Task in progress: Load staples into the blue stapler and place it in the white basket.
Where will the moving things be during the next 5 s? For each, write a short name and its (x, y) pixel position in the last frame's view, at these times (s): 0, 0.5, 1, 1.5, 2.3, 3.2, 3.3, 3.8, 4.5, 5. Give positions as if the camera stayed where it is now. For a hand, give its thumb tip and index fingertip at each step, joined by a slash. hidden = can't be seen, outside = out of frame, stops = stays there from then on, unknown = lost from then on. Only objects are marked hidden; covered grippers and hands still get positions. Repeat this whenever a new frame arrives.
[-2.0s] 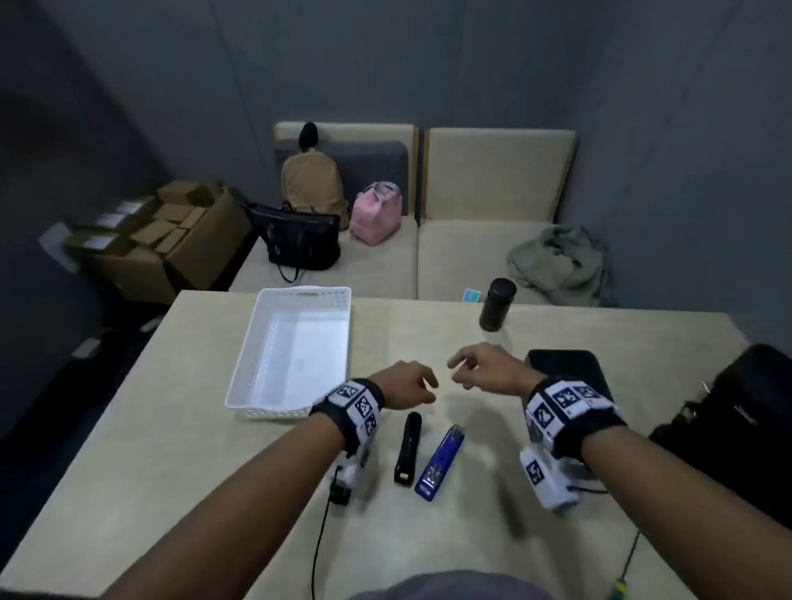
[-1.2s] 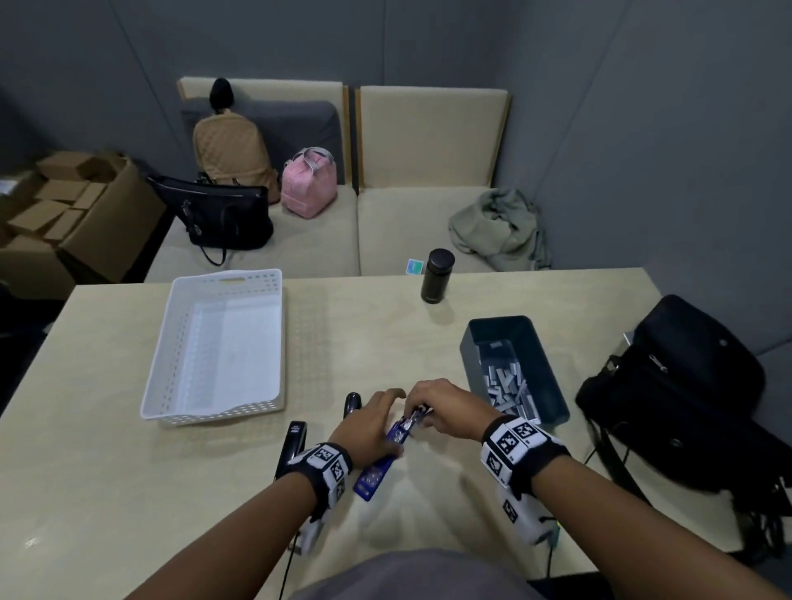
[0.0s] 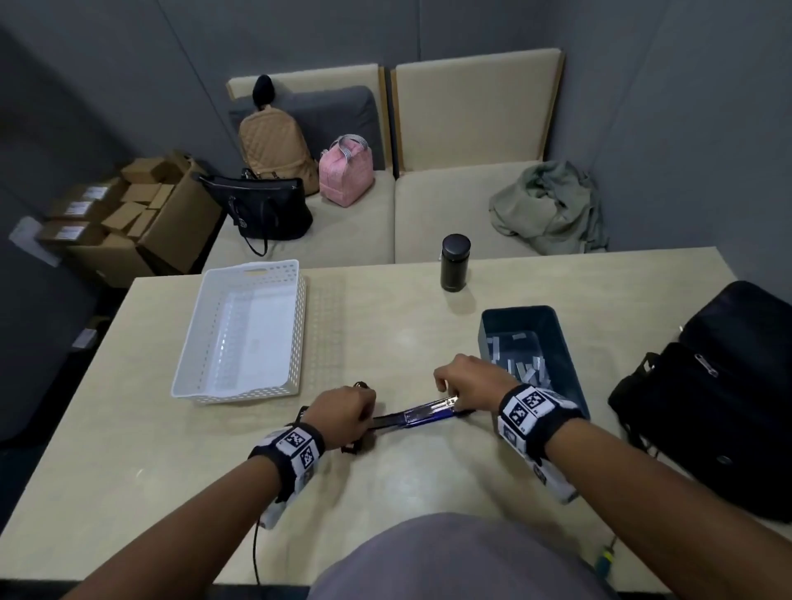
blue stapler: (415, 416) (439, 410) (448, 416) (437, 424) (447, 422) (442, 422) (442, 421) (442, 420) (440, 422) (425, 430)
strip of staples: hidden hidden hidden hidden hidden hidden hidden hidden (506, 329) (435, 410)
left hand: (368, 415)/(365, 414) (442, 418)/(423, 411) (457, 417)/(427, 414) (424, 424)/(426, 425) (463, 411)/(436, 418) (418, 428)/(423, 429) stops
right hand: (462, 400)/(447, 390) (469, 417)/(449, 387) (458, 408)/(449, 398) (472, 403)/(464, 406) (469, 400)/(441, 369) (490, 339)/(490, 342) (516, 340)/(510, 342) (515, 384)/(517, 381) (503, 335)/(506, 323) (436, 419)/(433, 405)

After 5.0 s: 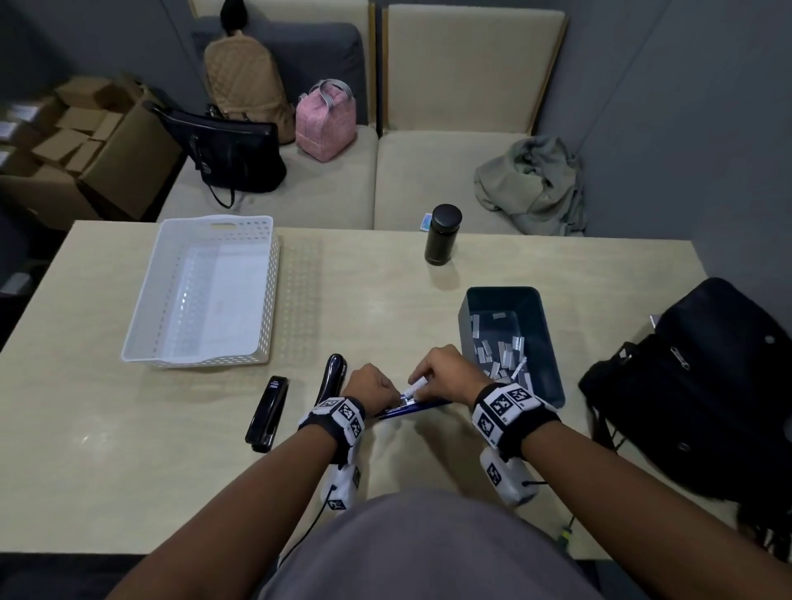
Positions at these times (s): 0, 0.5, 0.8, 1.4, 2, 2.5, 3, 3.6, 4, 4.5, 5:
blue stapler: (403, 407) (401, 407) (403, 405) (406, 404) (408, 404) (402, 410) (406, 404) (402, 392) (321, 311) (227, 278) (258, 261)
left hand: (393, 401)/(398, 403) (391, 403)/(399, 402) (392, 402)/(397, 405) (392, 402)/(398, 404) (379, 430)/(388, 399) (356, 435)/(348, 424) (396, 402)/(379, 392) (377, 382)/(392, 371) (338, 305)/(332, 314) (236, 252)/(234, 273) (258, 243)/(252, 265)
right hand: (415, 396)/(412, 382) (423, 402)/(420, 393) (426, 393)/(423, 390) (429, 394)/(422, 389) (441, 390)/(425, 376) (450, 386)/(433, 379) (430, 399)/(411, 380) (390, 415)/(399, 388) (308, 349)/(301, 342) (250, 327)/(268, 287) (281, 327)/(283, 301)

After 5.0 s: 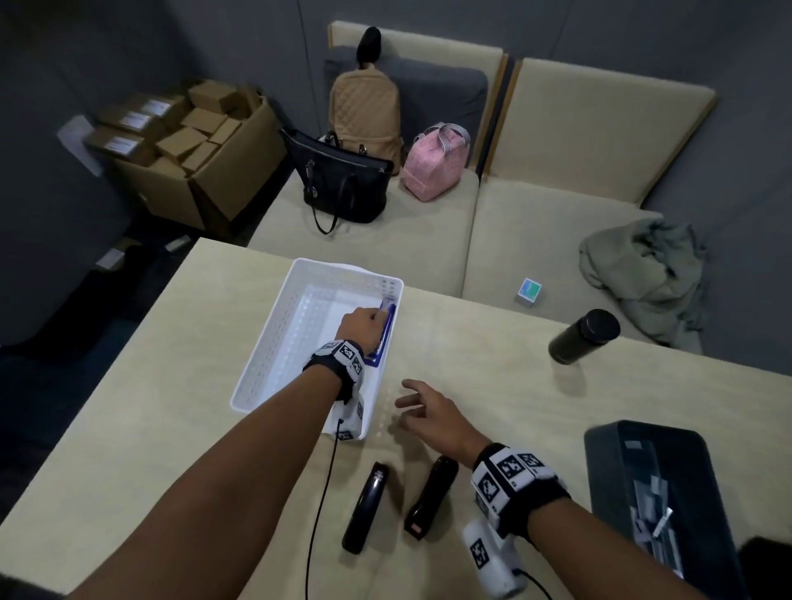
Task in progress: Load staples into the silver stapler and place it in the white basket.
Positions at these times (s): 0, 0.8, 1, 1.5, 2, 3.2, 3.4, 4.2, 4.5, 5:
black and silver stapler: (431, 497) (477, 508) (527, 541) (507, 538) (477, 525) (478, 521) (477, 527) (513, 571) (508, 561) (523, 566)
strip of staples: hidden hidden hidden hidden hidden (654, 499) (613, 480) hidden hidden hidden
left hand: (383, 309)/(375, 333) (464, 517)/(460, 489) (512, 551)/(512, 520) (469, 510)/(468, 496) (527, 526)/(503, 511) (534, 536)/(505, 520) (530, 537)/(501, 523) (510, 559)/(488, 543) (490, 553)/(479, 542) (522, 558)/(490, 541)
right hand: (402, 419)/(402, 382) (535, 512)/(521, 481) (534, 559)/(529, 535) (560, 562)/(550, 545) (564, 530)/(550, 520) (655, 492)/(655, 493) (612, 482)/(609, 472) (525, 575)/(526, 562) (536, 559)/(530, 547) (535, 566)/(533, 556)

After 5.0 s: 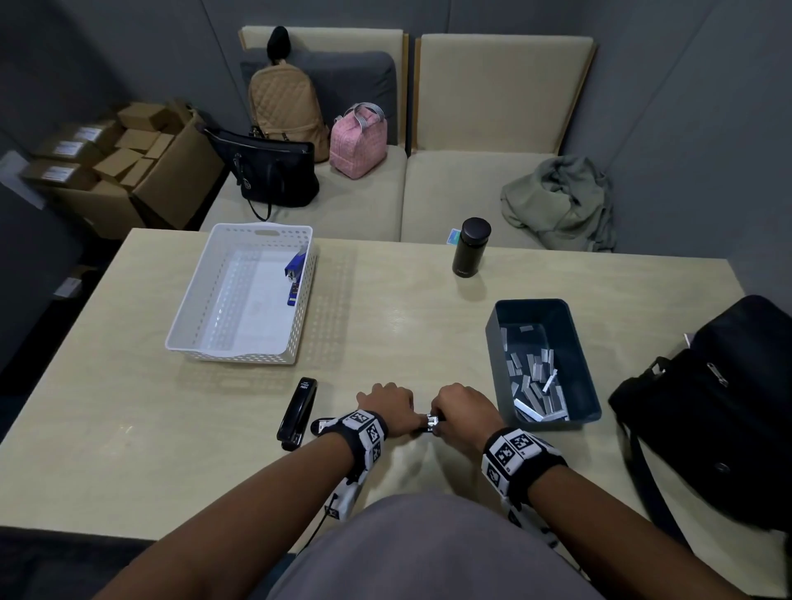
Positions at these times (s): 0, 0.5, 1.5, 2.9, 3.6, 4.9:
black and silver stapler: (427, 423) (374, 424) (390, 423) (386, 426) stops
strip of staples: hidden hidden (452, 415) (397, 410) (392, 423) (398, 425)
left hand: (429, 422)/(407, 419) (435, 420)/(411, 412) (388, 424)/(389, 425) (379, 419)/(384, 420) (379, 421)/(379, 425) (374, 417)/(379, 421)
right hand: (440, 424)/(439, 419) (440, 418)/(444, 420) (466, 401)/(453, 391) (404, 411)/(398, 405) (402, 422)/(403, 419) (404, 433)/(395, 428)

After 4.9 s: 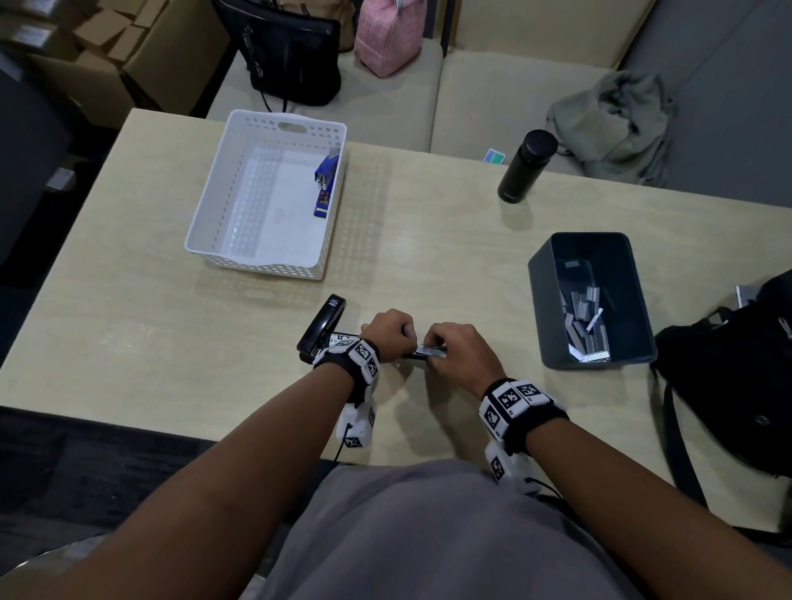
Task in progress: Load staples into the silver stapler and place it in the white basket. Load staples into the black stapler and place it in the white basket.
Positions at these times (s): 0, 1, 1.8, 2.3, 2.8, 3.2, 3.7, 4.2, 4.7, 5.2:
black and silver stapler: (417, 354) (418, 353) (432, 344) (454, 332) (427, 234) (279, 162) (300, 189) (311, 174) stops
black stapler: (321, 328) (321, 328) (321, 328) (321, 328) (321, 328) (321, 328) (321, 328) (321, 328) (321, 328) (398, 334)
left hand: (407, 341)/(411, 345) (406, 345)/(411, 347) (396, 352)/(401, 331) (434, 336)/(446, 308) (404, 240)/(413, 223) (278, 186)/(268, 170) (293, 168)/(301, 171) (286, 155)/(303, 141) (355, 292)/(361, 288) (384, 342)/(381, 321)
right hand: (437, 359)/(429, 354) (440, 356)/(428, 353) (477, 349)/(464, 326) (493, 346)/(471, 303) (431, 267)/(436, 225) (336, 208)/(338, 164) (342, 175)/(332, 156) (352, 217)/(345, 205) (424, 267)/(417, 253) (485, 317)/(472, 304)

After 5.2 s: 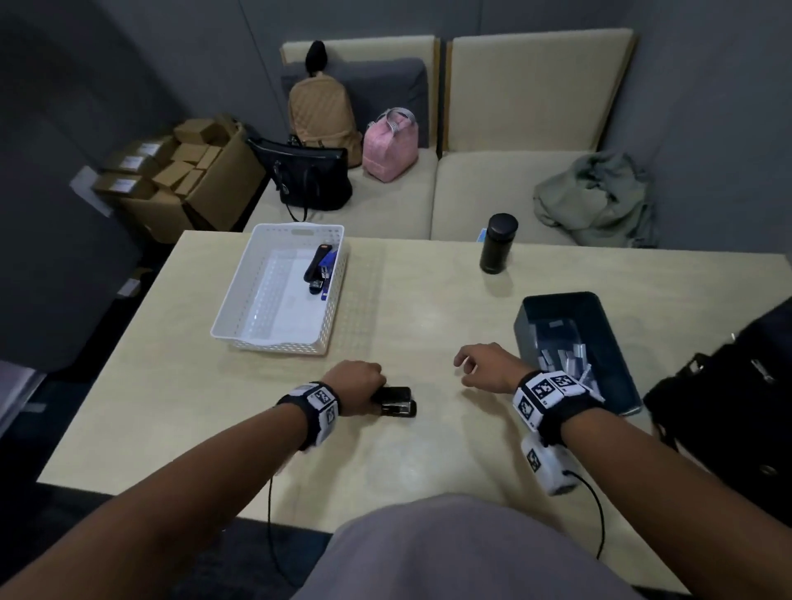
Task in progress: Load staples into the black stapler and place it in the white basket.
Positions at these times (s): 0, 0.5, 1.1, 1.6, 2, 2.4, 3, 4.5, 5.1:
black stapler: (392, 401) (458, 410) (440, 409) (426, 413) (453, 417) (464, 415) (465, 415) (452, 412) (448, 411)
strip of staples: hidden hidden hidden hidden hidden hidden hidden (467, 405) (450, 408)
left hand: (378, 408)/(376, 389) (442, 419)/(454, 398) (424, 413)/(427, 392) (378, 411)/(380, 405) (437, 412)/(449, 401) (439, 408)/(450, 405) (443, 406)/(452, 402) (436, 420)/(446, 404) (436, 419)/(442, 406)
right hand: (468, 379)/(457, 367) (479, 427)/(473, 411) (454, 411)/(457, 402) (476, 417)/(479, 409) (466, 396)/(469, 376) (568, 375)/(566, 374) (567, 390)/(572, 396) (471, 412)/(465, 407) (469, 407)/(465, 404)

